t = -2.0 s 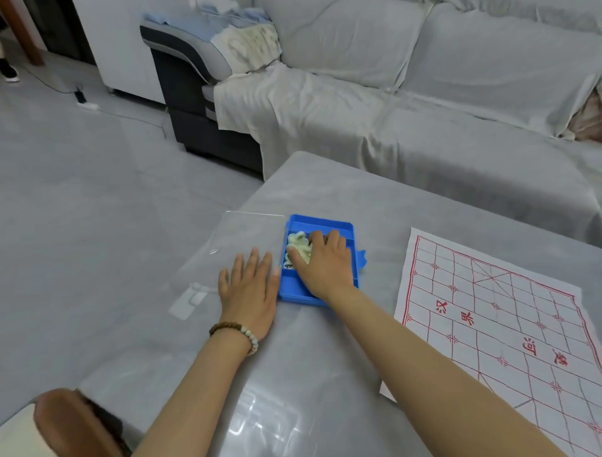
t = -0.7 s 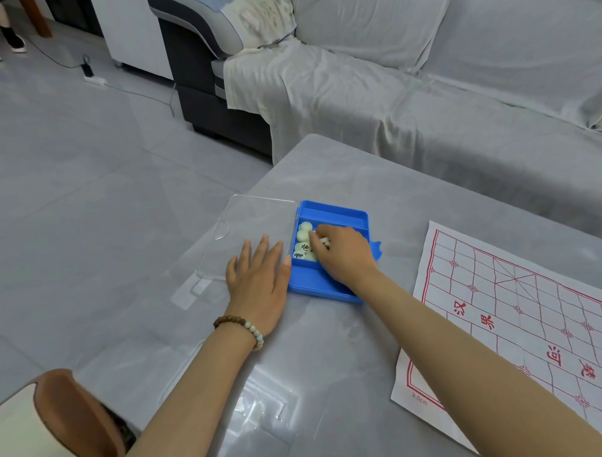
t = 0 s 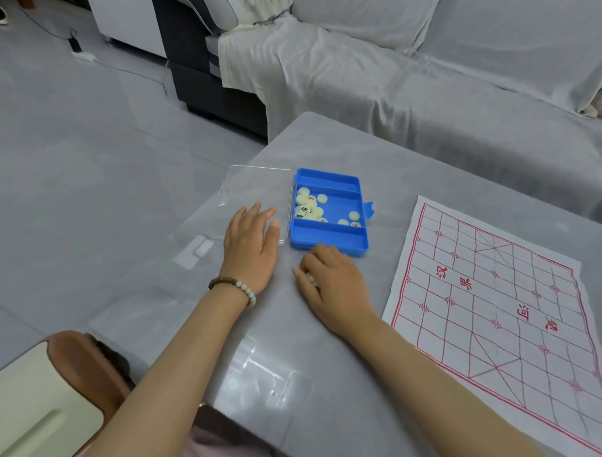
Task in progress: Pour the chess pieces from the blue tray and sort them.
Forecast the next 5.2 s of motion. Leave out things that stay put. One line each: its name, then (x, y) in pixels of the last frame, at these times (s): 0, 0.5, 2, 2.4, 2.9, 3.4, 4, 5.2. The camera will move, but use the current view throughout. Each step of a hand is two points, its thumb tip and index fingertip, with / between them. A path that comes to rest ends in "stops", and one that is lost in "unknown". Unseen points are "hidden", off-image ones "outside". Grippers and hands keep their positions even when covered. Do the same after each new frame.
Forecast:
handful of cream chess pieces: (312, 279) (317, 285) (315, 292) stops
handful of cream chess pieces: hidden hidden hidden hidden (312, 204) (322, 197) (365, 270) (369, 284)
left hand: (272, 221)/(273, 205) (273, 220)/(275, 207) (262, 220)/(257, 206) (266, 217)/(261, 202) (265, 217)/(261, 204) (266, 216)/(262, 203) (281, 217)/(281, 205) (278, 220)/(280, 212)
right hand: (297, 269)/(308, 279) (291, 297)/(286, 260) (302, 191)/(321, 196) (292, 187)/(309, 192) (301, 191)/(312, 208) (310, 186)/(320, 208) (352, 251)/(362, 275) (335, 302)/(337, 262)

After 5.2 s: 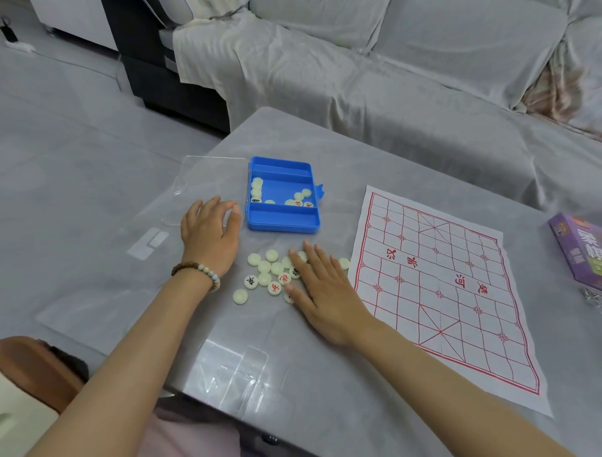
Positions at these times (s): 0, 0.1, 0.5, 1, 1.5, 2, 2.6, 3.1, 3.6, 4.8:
handful of cream chess pieces: (322, 265) (321, 265) (302, 263) (301, 268) (301, 268) (301, 268) (301, 268) (301, 268) hidden hidden
handful of cream chess pieces: hidden hidden hidden hidden hidden hidden (265, 196) (276, 183) (290, 240) (283, 240)
left hand: (231, 209)/(235, 201) (232, 208)/(235, 201) (233, 210)/(232, 199) (223, 211)/(218, 198) (223, 210)/(219, 196) (225, 210)/(221, 195) (227, 209)/(222, 195) (230, 209)/(226, 194) (233, 209)/(230, 198) (234, 213)/(229, 201)
right hand: (289, 282)/(291, 246) (282, 292)/(285, 253) (275, 280)/(282, 242) (267, 184)/(277, 179) (240, 181)/(256, 189) (246, 183)/(264, 198) (244, 187)/(262, 200) (260, 170)/(277, 188) (271, 228)/(286, 240) (244, 264)/(240, 232)

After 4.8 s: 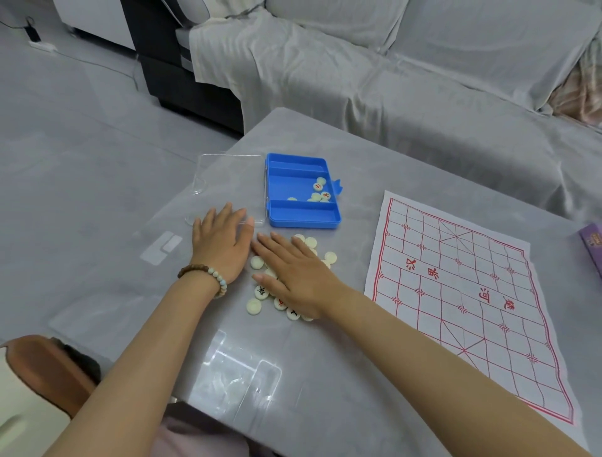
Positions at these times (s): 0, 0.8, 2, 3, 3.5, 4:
handful of cream chess pieces: (298, 247) (287, 253) stops
right hand: (258, 272)/(254, 238) (294, 198)/(308, 175) (297, 185)/(301, 188) (267, 179)/(282, 196) (259, 185)/(278, 197) (273, 176)/(292, 196)

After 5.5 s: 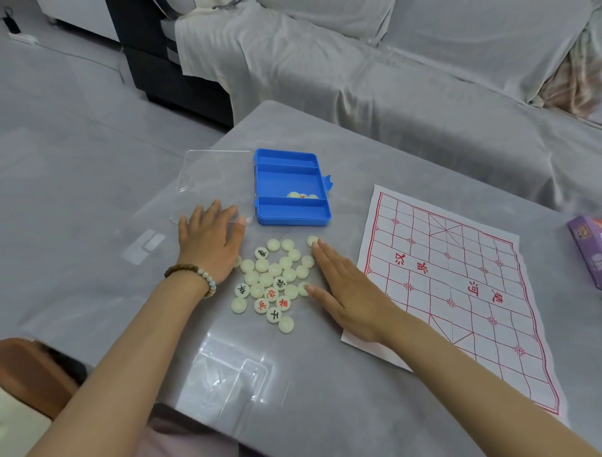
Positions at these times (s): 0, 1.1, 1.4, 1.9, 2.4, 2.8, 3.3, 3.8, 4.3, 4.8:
few cream chess pieces: (303, 196) (297, 198) (302, 199) (308, 192) (321, 248) (323, 250) (314, 252) (311, 263) stops
round cream chess piece: hidden hidden hidden hidden (313, 201) (313, 201) (313, 201) (312, 202) (312, 204) (326, 216)
left hand: (239, 218)/(234, 204) (239, 216)/(236, 201) (239, 216)/(237, 200) (239, 216)/(237, 200) (240, 218)/(236, 202) (240, 218)/(236, 203) (241, 218)/(235, 202) (240, 216)/(236, 200) (239, 216)/(236, 201) (212, 205)/(171, 186)
right hand: (308, 286)/(312, 240) (291, 197)/(289, 190) (291, 202)/(292, 199) (302, 187)/(303, 186) (314, 238)/(316, 234) (330, 236)/(324, 232) (318, 246)/(312, 231) (310, 201)/(315, 191) (308, 201)/(311, 199) (326, 213)/(328, 213)

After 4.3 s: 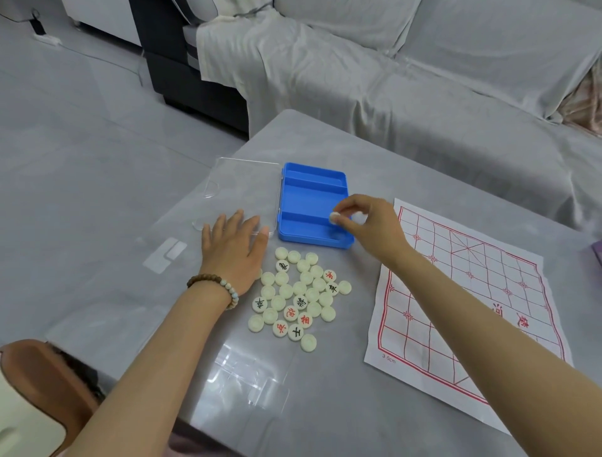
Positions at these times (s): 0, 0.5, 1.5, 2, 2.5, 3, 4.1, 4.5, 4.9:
blue plastic tray with clear lid: (315, 204) (315, 204) (327, 196) (487, 258) outside outside outside outside hidden
round cream chess piece: (335, 218) (349, 231) hidden hidden hidden hidden hidden hidden hidden
cream chess piece with black character: (309, 342) (309, 342) (309, 342) (309, 342) (309, 342) (309, 342) (309, 342) (309, 342) (310, 354)
left hand: (261, 227)/(257, 212) (235, 216)/(194, 195) (303, 201)/(303, 188) (497, 291)/(483, 267) outside outside (499, 397)/(434, 300) (304, 365)/(269, 282) (275, 369)/(268, 330)
right hand: (331, 215)/(334, 212) (349, 228)/(351, 228) (360, 217)/(365, 210) outside/(592, 290) outside outside (568, 408)/(554, 362) (359, 352)/(355, 305) (306, 369)/(307, 349)

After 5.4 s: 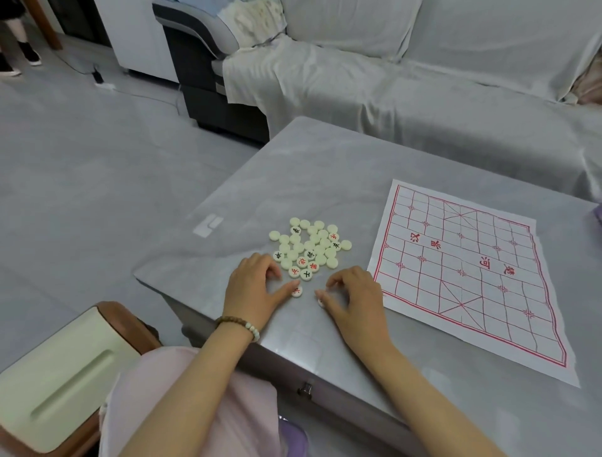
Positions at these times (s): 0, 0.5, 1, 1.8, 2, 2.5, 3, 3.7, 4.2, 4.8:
cream chess piece with red character: (332, 263) (334, 277) (328, 288) stops
cream chess piece with red character: hidden (283, 275) (284, 280) (277, 287) stops
cream chess piece with black character: (321, 259) (321, 259) (321, 259) (317, 281) stops
cream chess piece with black character: hidden (293, 255) (293, 255) (286, 272) (285, 275) (282, 280) (280, 273) stops
cream chess piece with black character: hidden (330, 253) (330, 253) (330, 253) (330, 253) (330, 253) (329, 254) (328, 273) stops
round cream chess piece: hidden hidden hidden (284, 248) (284, 248) (284, 248) (284, 248) (284, 248) (280, 244) (273, 240)
left hand: (298, 277)/(281, 275) (283, 281)/(285, 269) (286, 268)/(273, 264) (291, 278)/(288, 264) (292, 278)/(290, 261) (285, 273)/(285, 267) (282, 261)/(272, 259) (280, 262)/(265, 266) (279, 244)/(282, 241) (278, 244)/(275, 234)
right hand: (318, 289)/(327, 286) (333, 279)/(333, 273) (328, 265)/(331, 263) (311, 284)/(312, 273) (311, 283)/(311, 274) (327, 262)/(329, 263) (337, 262)/(330, 250) (327, 262)/(335, 264) (317, 253)/(317, 247) (323, 254)/(323, 245)

